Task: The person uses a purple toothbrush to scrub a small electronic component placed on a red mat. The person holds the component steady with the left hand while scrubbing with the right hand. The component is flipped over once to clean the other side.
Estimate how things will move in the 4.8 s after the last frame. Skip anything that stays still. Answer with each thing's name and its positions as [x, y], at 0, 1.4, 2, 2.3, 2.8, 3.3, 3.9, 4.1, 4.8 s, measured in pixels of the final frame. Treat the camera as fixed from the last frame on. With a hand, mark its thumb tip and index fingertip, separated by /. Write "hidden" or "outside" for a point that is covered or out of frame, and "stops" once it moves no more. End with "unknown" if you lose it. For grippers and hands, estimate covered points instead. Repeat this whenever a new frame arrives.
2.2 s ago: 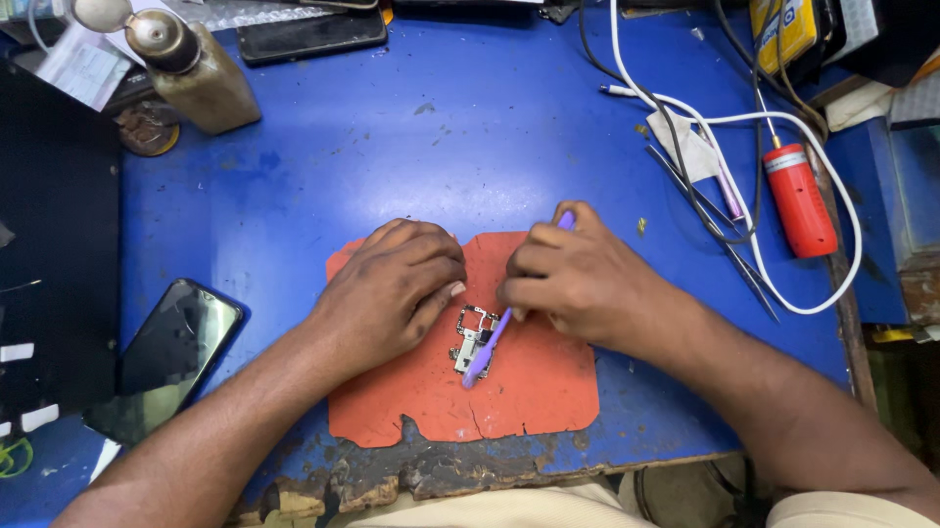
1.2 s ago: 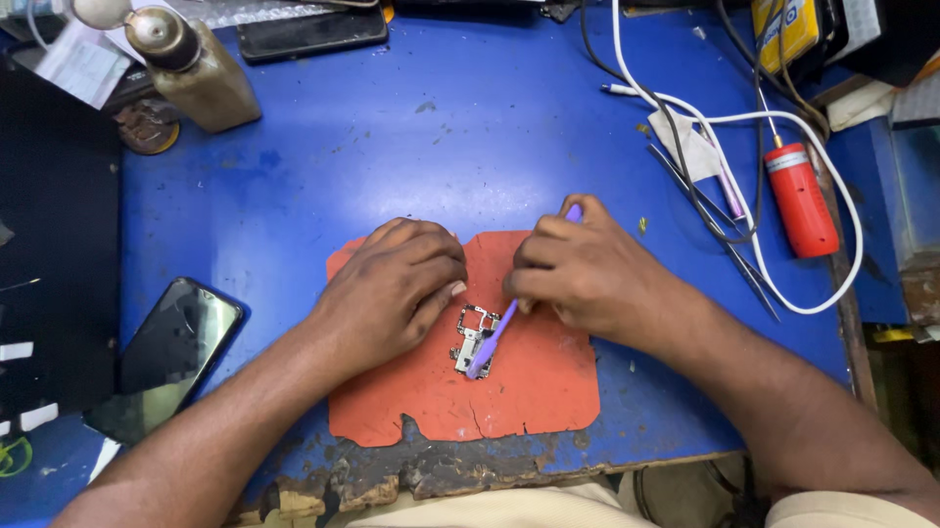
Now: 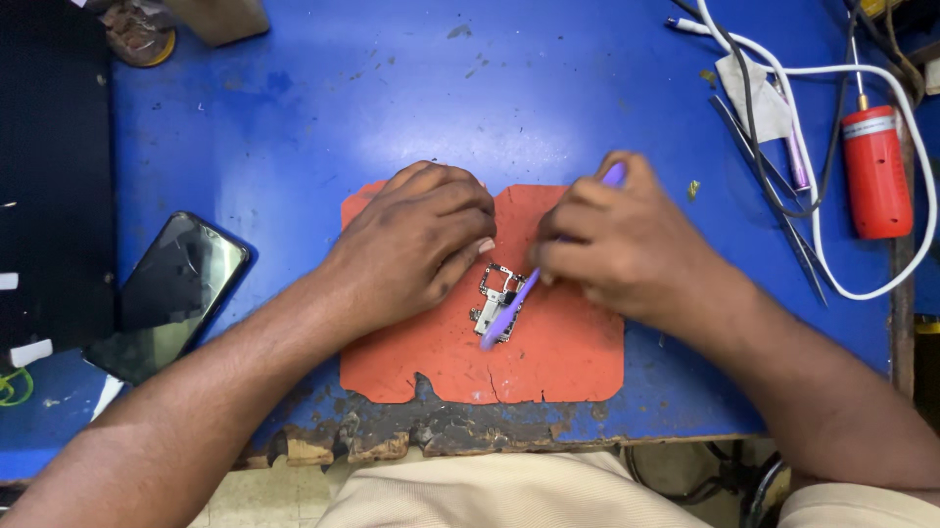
purple toothbrush: [549, 258] [569, 215] [578, 214] [613, 191] [604, 197] [563, 252] [551, 266] [567, 251] [557, 265]
left hand: [491, 249]/[481, 240] [480, 252]/[483, 239] [474, 252]/[487, 234] [483, 338]/[503, 256] [476, 348]/[504, 268] [482, 351]/[518, 263] [469, 333]/[515, 264] [467, 327]/[513, 265] [469, 324]/[513, 263]
right hand: [571, 249]/[555, 245] [569, 237]/[551, 231] [589, 217]/[583, 215] [610, 199]/[622, 182] [597, 224]/[612, 194] [575, 256]/[575, 248] [574, 261]/[566, 260] [578, 259]/[571, 258] [590, 264]/[585, 259]

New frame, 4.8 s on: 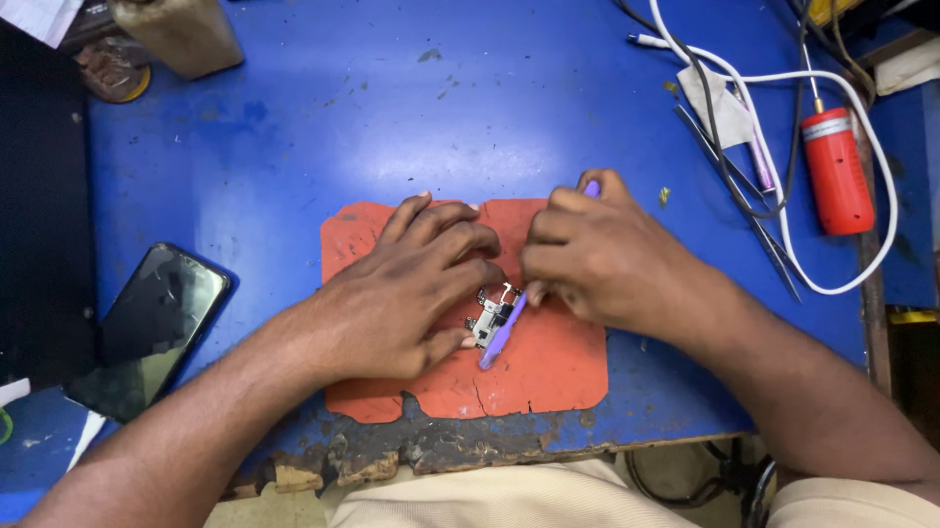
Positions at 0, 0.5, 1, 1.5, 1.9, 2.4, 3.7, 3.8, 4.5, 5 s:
purple toothbrush: [538, 277] [564, 239] [559, 252] [546, 270] [537, 272] [542, 258] [522, 272] [547, 237] [531, 261] [547, 235]
left hand: [454, 340]/[494, 278] [453, 339]/[494, 280] [452, 340]/[493, 277] [453, 341]/[493, 276] [454, 341]/[491, 279] [452, 330]/[492, 277] [463, 310]/[489, 273] stops
right hand: [570, 275]/[563, 271] [563, 267]/[561, 259] [557, 274]/[554, 270] [553, 274]/[550, 267] [557, 274]/[552, 269] [550, 275]/[548, 269] [539, 269]/[539, 267] [543, 266]/[541, 265] [537, 264]/[541, 261] [546, 263]/[543, 264]

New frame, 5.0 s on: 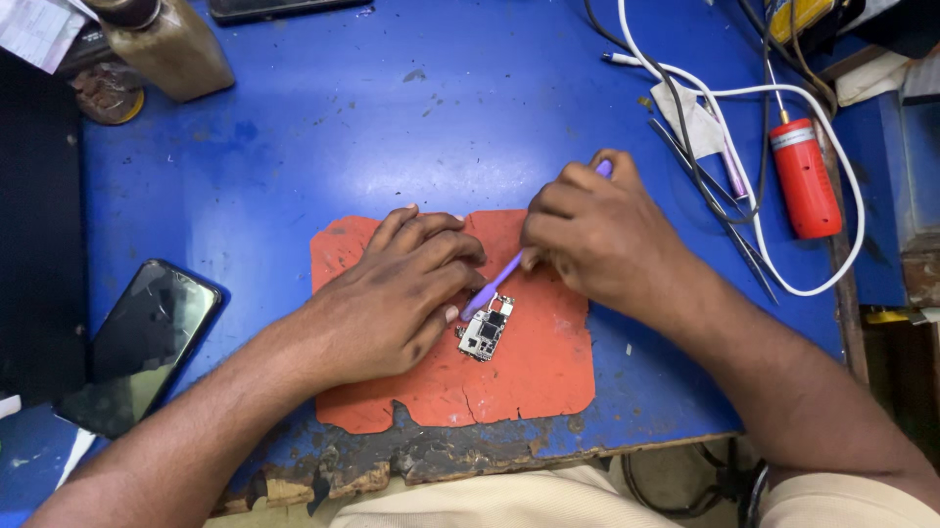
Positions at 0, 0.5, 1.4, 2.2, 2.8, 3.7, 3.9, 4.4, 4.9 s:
purple toothbrush: [533, 243] [522, 264] [513, 286] [539, 259] [546, 259] [546, 242] [541, 255] [519, 283] [555, 236]
right hand: [533, 271]/[529, 272] [535, 273]/[532, 272] [543, 287]/[529, 278] [549, 277]/[544, 275] [553, 279]/[550, 277] [549, 271]/[545, 266] [542, 271]/[538, 267] [537, 277]/[529, 273] [550, 272]/[541, 266]

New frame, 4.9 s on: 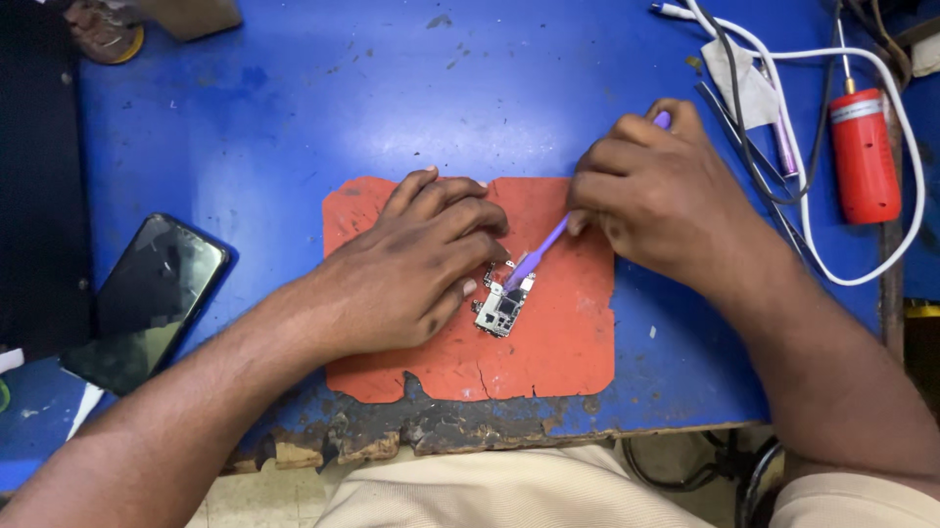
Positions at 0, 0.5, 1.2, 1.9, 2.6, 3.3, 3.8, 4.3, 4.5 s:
purple toothbrush: [582, 207] [542, 259] [589, 211] [602, 183] [608, 182] [547, 247] [554, 252] [577, 226] [588, 216]
left hand: [466, 286]/[491, 257] [459, 331]/[492, 259] [460, 330]/[490, 259] [465, 338]/[492, 262] [494, 275]/[490, 257] [467, 326]/[484, 252] [467, 335]/[491, 273] [465, 338]/[485, 274] [466, 341]/[483, 275]
right hand: [573, 245]/[565, 239] [572, 264]/[561, 258] [579, 251]/[573, 245] [597, 200]/[617, 187] [602, 188]/[633, 162] [568, 245]/[566, 249] [571, 250]/[577, 240] stops

